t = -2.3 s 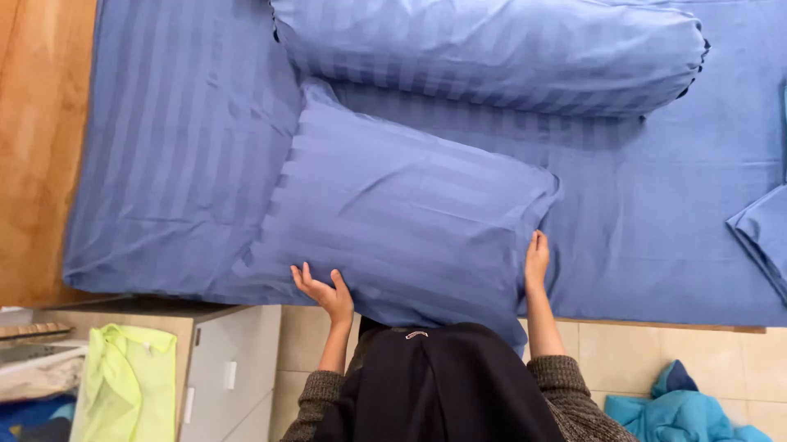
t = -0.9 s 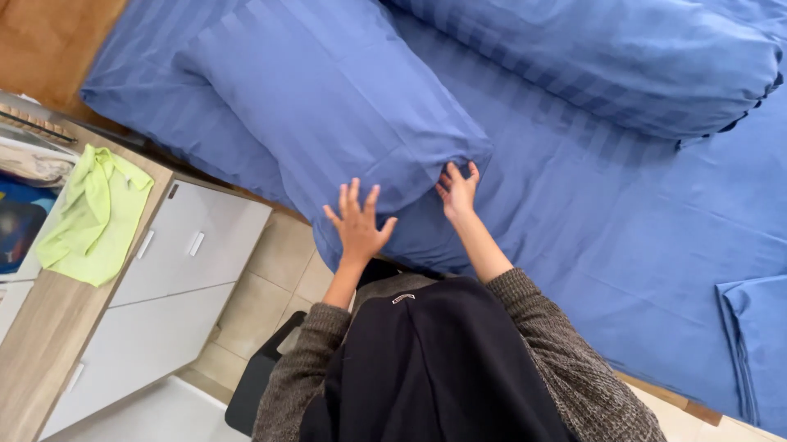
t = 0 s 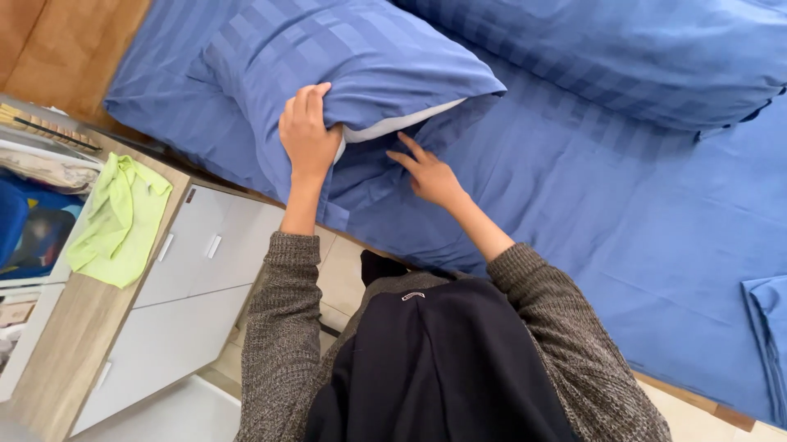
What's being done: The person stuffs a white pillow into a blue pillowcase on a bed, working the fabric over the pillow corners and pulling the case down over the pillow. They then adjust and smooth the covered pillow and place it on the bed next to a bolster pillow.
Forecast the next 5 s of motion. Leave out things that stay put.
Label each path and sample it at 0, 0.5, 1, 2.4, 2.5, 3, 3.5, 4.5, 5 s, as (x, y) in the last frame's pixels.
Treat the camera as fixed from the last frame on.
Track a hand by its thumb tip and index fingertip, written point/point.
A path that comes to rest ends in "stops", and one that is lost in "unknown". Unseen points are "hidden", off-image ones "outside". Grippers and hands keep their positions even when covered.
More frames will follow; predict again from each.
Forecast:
pillow in blue striped pillowcase: (344, 86) (352, 100) (346, 112) (353, 117) (355, 122) (369, 128) (357, 121) stops
left hand: (332, 119)/(326, 85) (342, 138)/(336, 106) (351, 154)/(353, 126) (373, 178)/(376, 152) (392, 192)/(394, 164) (344, 248)/(359, 214) (357, 242)/(363, 227) (361, 229)/(360, 205) (374, 212)/(369, 192)
right hand: (413, 175)/(389, 149) (501, 232)/(496, 232) (386, 243)/(375, 219) (401, 250)/(410, 245) (410, 247)/(420, 245) (407, 236)/(406, 230) (394, 242)/(398, 226) (403, 215)/(407, 210) (384, 193)/(387, 188)

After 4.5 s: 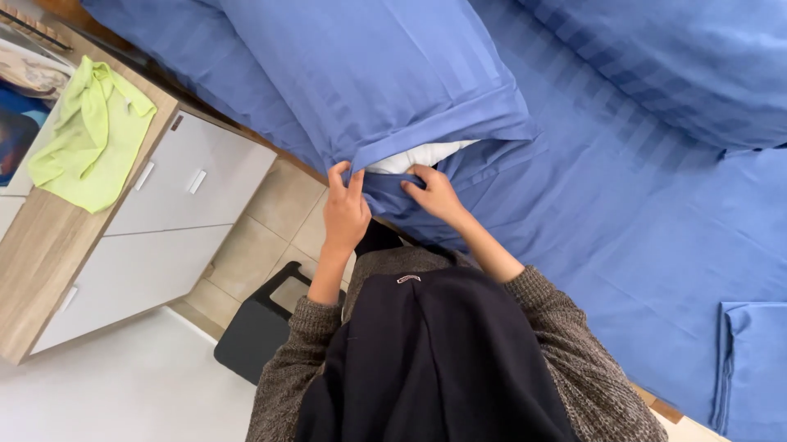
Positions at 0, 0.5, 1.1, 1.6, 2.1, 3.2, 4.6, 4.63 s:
pillow in blue striped pillowcase: (375, 68) (375, 64) (368, 59) (368, 57) (371, 62) (360, 63) (350, 86) (350, 85)
left hand: (360, 191)/(363, 164) (376, 175)/(374, 152) (352, 141)/(356, 133) (373, 141)/(365, 116) (406, 120)/(399, 97) (397, 158)/(398, 150) (436, 198)/(445, 189) (437, 197)/(444, 188)
right hand: (405, 183)/(409, 179) (389, 156)/(394, 151) (470, 151)/(475, 143) (437, 134)/(443, 126) (439, 111)/(451, 107) (449, 163)/(464, 155) (478, 222)/(480, 211) (476, 220)/(477, 208)

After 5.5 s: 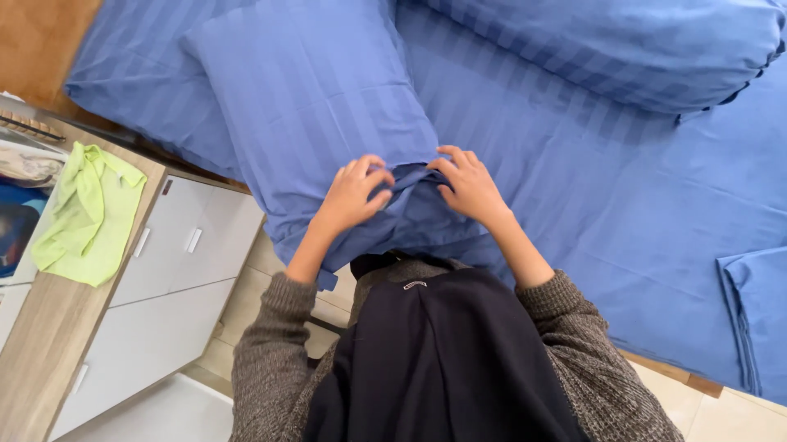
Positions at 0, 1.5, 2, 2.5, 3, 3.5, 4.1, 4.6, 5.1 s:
pillow in blue striped pillowcase: (326, 123) (349, 114) (342, 113) (339, 114) (341, 110) (344, 109) (358, 123) (348, 128) (343, 124)
left hand: (388, 196)/(388, 184) (314, 204)/(325, 186) (298, 215)/(302, 203) (329, 214)/(323, 200) (300, 205)/(294, 186) (305, 219)/(303, 198) (332, 256)/(333, 239) (347, 231)/(345, 219) (347, 244)/(352, 228)
right hand: (442, 188)/(431, 166) (386, 192)/(385, 180) (349, 186)/(331, 160) (352, 192)/(344, 174) (358, 177)/(344, 167) (472, 147)/(476, 119) (500, 194)/(492, 192) (424, 217)/(418, 205) (491, 162)/(480, 149)

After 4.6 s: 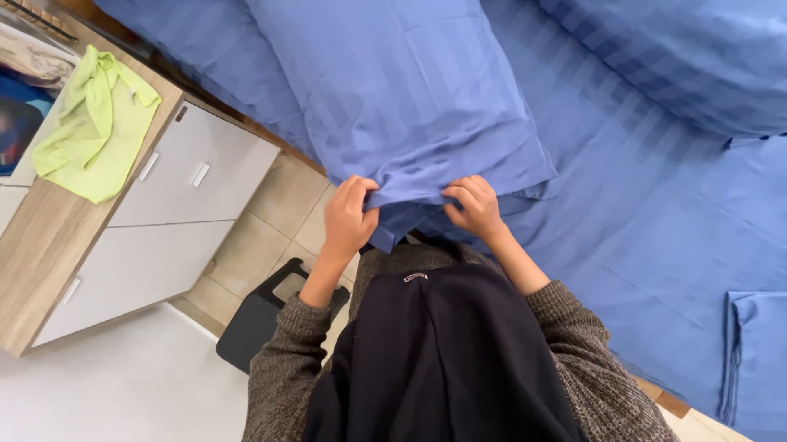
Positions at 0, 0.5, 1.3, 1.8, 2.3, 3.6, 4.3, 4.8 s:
pillow in blue striped pillowcase: (393, 92) (388, 84) (401, 87) (476, 70) (457, 147) (643, 54) outside outside
blue bolster pillow: (670, 55) (670, 55) (670, 55) (670, 55) (670, 55) (670, 55) outside outside
left hand: (375, 200)/(375, 186) (369, 214)/(378, 198) (361, 182)/(364, 178) (677, 171)/(717, 142) (388, 111)/(385, 89) outside outside outside
right hand: (449, 200)/(447, 187) (534, 154)/(527, 138) (433, 199)/(439, 167) (610, 177)/(605, 166) (594, 188)/(594, 194) (725, 131)/(743, 140) outside outside

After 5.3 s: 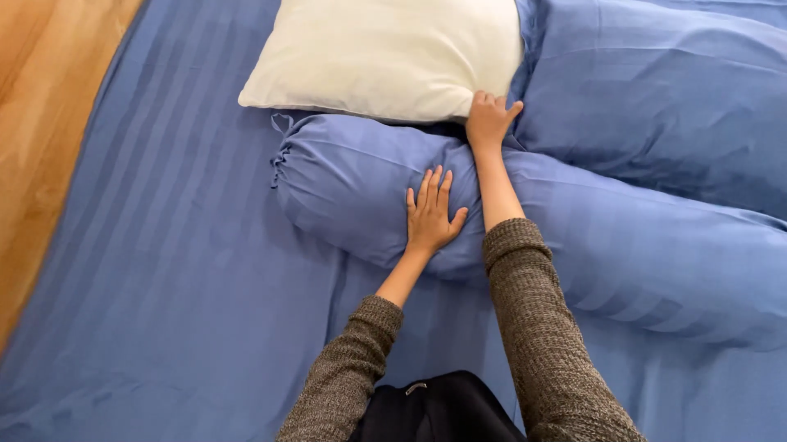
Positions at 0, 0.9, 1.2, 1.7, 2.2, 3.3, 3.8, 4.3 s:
bare white pillow: (387, 52) (449, 426) (443, 422) (456, 437) outside outside stops
blue bolster pillow: (541, 233) (537, 264) stops
left hand: (464, 210)/(447, 173) (201, 404)/(237, 368) (313, 372)/(297, 365) (323, 402)/(295, 387) (427, 413)/(390, 391) outside/(510, 426) outside outside
right hand: (482, 105)/(482, 96) outside outside (606, 435)/(633, 433) outside outside outside outside

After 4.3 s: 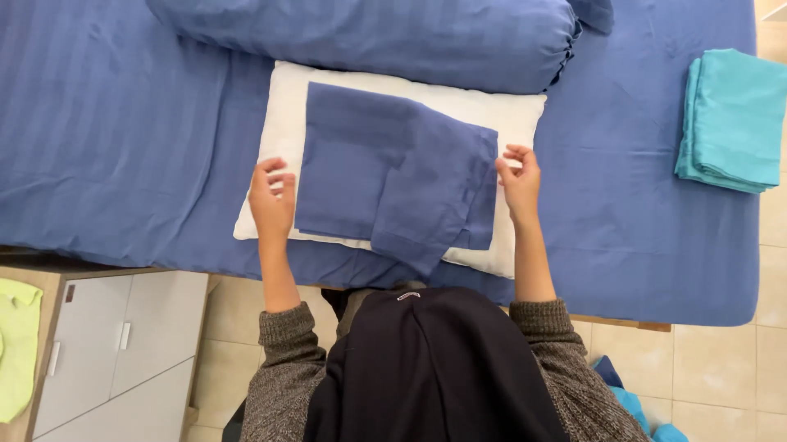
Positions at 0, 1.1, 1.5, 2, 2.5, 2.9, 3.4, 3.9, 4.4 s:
empty blue pillowcase: (396, 174) (382, 169) (379, 164) (389, 193) (389, 206) (314, 204) (223, 198) (88, 93) (139, 148)
left hand: (293, 175)/(283, 161) (323, 167)/(284, 145) (312, 174)/(303, 176) (250, 172)/(242, 180) (236, 243)/(228, 246) (186, 284)/(183, 275) (86, 265)/(82, 252) outside (150, 231)/(122, 233)
right hand: (498, 159)/(507, 147) (457, 214)/(465, 194) (451, 210)/(461, 209) (550, 205)/(544, 210) (531, 153)/(518, 145) (421, 138)/(405, 103) (273, 94)/(281, 51) (213, 10)/outside (223, 236)/(203, 225)

